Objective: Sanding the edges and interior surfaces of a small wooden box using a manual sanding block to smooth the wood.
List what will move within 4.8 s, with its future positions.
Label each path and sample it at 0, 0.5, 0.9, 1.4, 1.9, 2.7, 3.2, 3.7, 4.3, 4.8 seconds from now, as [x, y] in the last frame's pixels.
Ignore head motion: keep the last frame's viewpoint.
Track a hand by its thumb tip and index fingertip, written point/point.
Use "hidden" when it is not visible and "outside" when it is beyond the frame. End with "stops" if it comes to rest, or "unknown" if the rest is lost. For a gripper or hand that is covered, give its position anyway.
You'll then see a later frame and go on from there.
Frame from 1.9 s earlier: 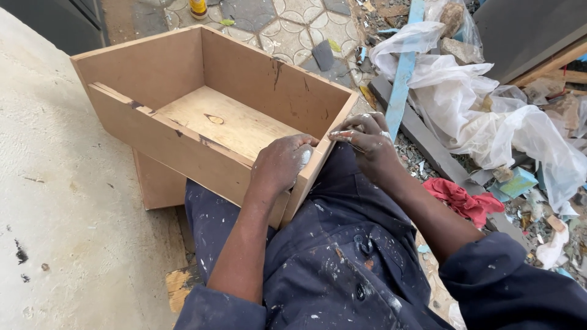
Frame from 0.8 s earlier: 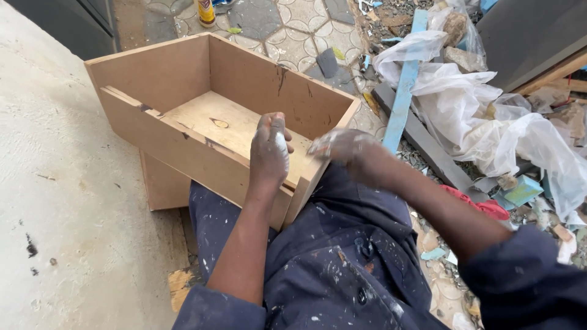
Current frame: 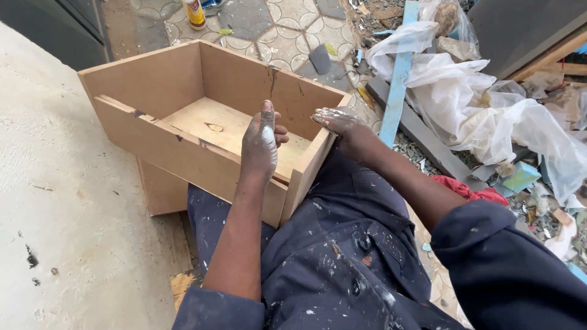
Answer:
folded gray sandpaper with teal backing: [327, 122] [316, 140] [341, 118] [307, 148] [314, 151] [328, 143] [323, 147] [328, 144] [329, 137] [339, 128]
left hand: [267, 101]/[281, 118] [267, 102]/[284, 118] [286, 109]/[291, 123] [293, 115]/[295, 125] [294, 126]/[298, 129] [295, 143]/[300, 145] [299, 146]/[297, 158] stops
right hand: [336, 139]/[316, 122] [324, 158]/[304, 143] [346, 131]/[331, 120] [306, 179]/[292, 152] [317, 160]/[302, 139] [325, 148]/[318, 151] [325, 153]/[319, 153] [329, 156]/[319, 146] [333, 177]/[326, 174] [343, 166]/[334, 161]

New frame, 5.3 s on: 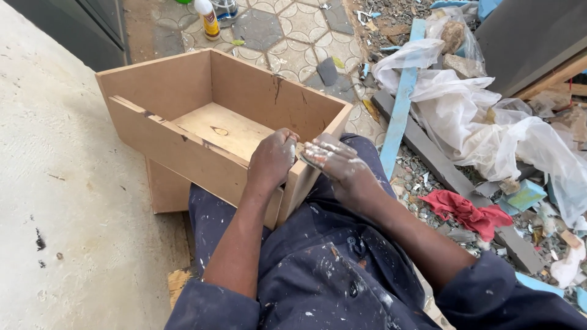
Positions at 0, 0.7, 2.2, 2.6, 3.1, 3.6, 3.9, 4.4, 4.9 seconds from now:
open wooden box: [225, 135] [226, 134] [263, 130] [251, 118] [256, 117] [260, 119] [264, 117] [271, 119] [271, 118]
folded gray sandpaper with teal backing: [314, 159] [327, 138] [323, 141] [363, 112] [376, 113] [361, 123] [387, 107] [391, 111] [381, 114]
left hand: [291, 141]/[298, 146] [311, 167]/[309, 159] [273, 159]/[280, 158] [280, 160]/[277, 164] [293, 163]/[289, 170] [292, 162]/[286, 165] [292, 161]/[287, 162] [292, 163]/[282, 161] [300, 166]/[279, 158]
right hand: [322, 168]/[305, 157] [342, 149]/[322, 135] [326, 156]/[306, 135] [381, 121]/[360, 110] [384, 113]/[371, 109] [374, 135]/[373, 127] [403, 119]/[387, 105] [399, 118]/[387, 107] [384, 132]/[388, 118]

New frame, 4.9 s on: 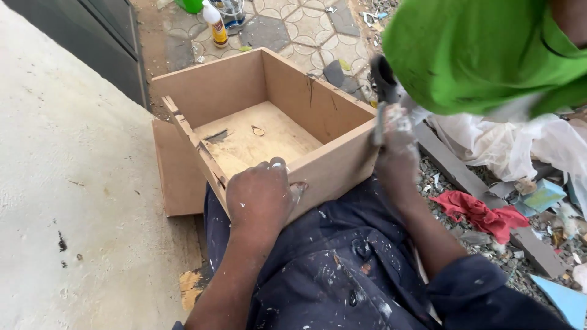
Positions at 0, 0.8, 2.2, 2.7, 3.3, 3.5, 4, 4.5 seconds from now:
open wooden box: [264, 138] [265, 145] [262, 138] [269, 138] [273, 128] [273, 126] [278, 128] [269, 149]
folded gray sandpaper with teal backing: [382, 126] [343, 148] [377, 125] [417, 119] [353, 158] [358, 162] [339, 170] [403, 148]
left hand: [294, 186]/[273, 178] [296, 185]/[295, 153] [302, 191]/[285, 162] [307, 191]/[288, 176] [310, 170]/[292, 170] [314, 175]/[298, 167] [309, 176]/[297, 160] [302, 168]/[283, 179]
right hand: [385, 144]/[388, 130] [358, 150]/[335, 135] [390, 128]/[373, 116] [422, 133]/[416, 123] [366, 177]/[355, 158] [370, 175]/[359, 158] [352, 176]/[335, 152] [398, 156]/[398, 154]

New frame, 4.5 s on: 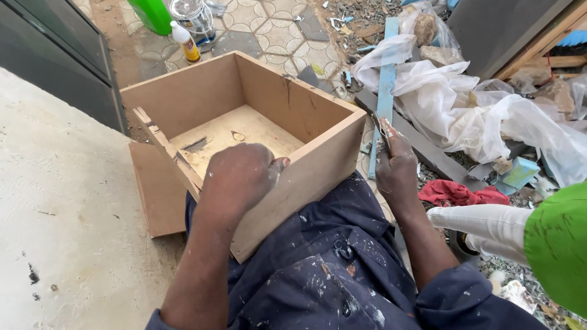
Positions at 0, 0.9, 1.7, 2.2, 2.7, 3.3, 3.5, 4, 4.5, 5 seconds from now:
open wooden box: [246, 145] [250, 140] [246, 144] [248, 145] [237, 148] [245, 143] [248, 142] [256, 143] [247, 153] [243, 158]
folded gray sandpaper with teal backing: [382, 134] [298, 176] [315, 148] [294, 169] [331, 131] [347, 119] [290, 167] [296, 154] [370, 145] [342, 164]
left hand: [280, 160]/[263, 174] [260, 125]/[275, 146] [256, 120]/[267, 139] [257, 113]/[262, 127] [252, 115]/[259, 131] [255, 108]/[263, 127] [258, 108]/[272, 130] [247, 113]/[293, 132] [285, 167]/[295, 151] [268, 166]/[289, 149]
right hand: [378, 142]/[377, 140] [287, 189]/[276, 169] [337, 166]/[325, 149] [306, 170]/[281, 161] [352, 133]/[321, 133] [353, 142]/[346, 114] [303, 175]/[285, 157] [312, 183]/[303, 162] [360, 143]/[367, 134] [345, 159]/[362, 128]

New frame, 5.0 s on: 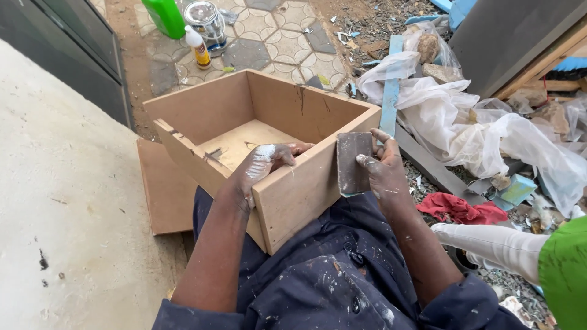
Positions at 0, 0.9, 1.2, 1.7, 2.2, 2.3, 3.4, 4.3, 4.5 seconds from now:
folded gray sandpaper with teal backing: [354, 163] [349, 154] [344, 153] [335, 152] [329, 151] [337, 156] [337, 157] [339, 166] [346, 161]
left hand: [285, 161]/[303, 147] [293, 160]/[308, 145] [293, 161]/[308, 148] [298, 167]/[307, 156] [301, 167]/[309, 147] [301, 168]/[305, 145] [299, 165]/[300, 145] [279, 142]/[292, 146] [278, 140]/[291, 144]
right hand: [358, 158]/[373, 129] [350, 153]/[356, 114] [330, 150]/[330, 115] [311, 154]/[310, 132] [306, 151]/[307, 135] [310, 156]/[311, 138] [315, 158]/[317, 138] [322, 171]/[319, 152] [326, 165]/[328, 134]

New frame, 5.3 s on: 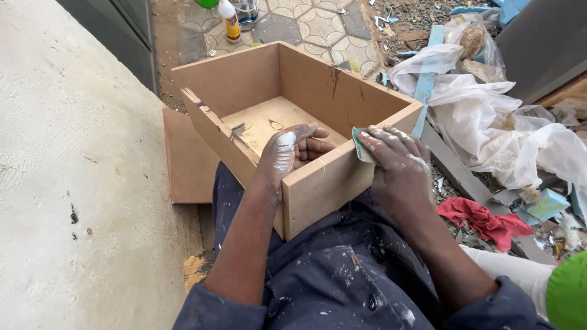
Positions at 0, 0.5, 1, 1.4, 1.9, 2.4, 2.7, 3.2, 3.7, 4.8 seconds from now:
open wooden box: [287, 132] [289, 135] [292, 138] [289, 135] [291, 136] [294, 138] [296, 138] [296, 135] [298, 139] [295, 135]
folded gray sandpaper with teal backing: [366, 146] [353, 161] [342, 174] [340, 174] [332, 174] [334, 178] [336, 178] [336, 178] [336, 171] [334, 171]
left hand: [310, 126]/[322, 135] [301, 107]/[318, 120] [294, 96]/[311, 104] [303, 158]/[281, 161] [294, 150]/[287, 171] [313, 160]/[304, 143] [311, 161]/[300, 162] [308, 167]/[301, 160] [307, 163]/[297, 167] [308, 158]/[296, 167]
right hand: [375, 159]/[360, 137] [339, 175]/[351, 144] [314, 196]/[360, 154] [323, 186]/[341, 156] [310, 188]/[324, 161] [327, 169]/[338, 166] [320, 168]/[333, 166] [320, 169]/[332, 169] [324, 161]/[329, 153] [316, 166]/[326, 167]

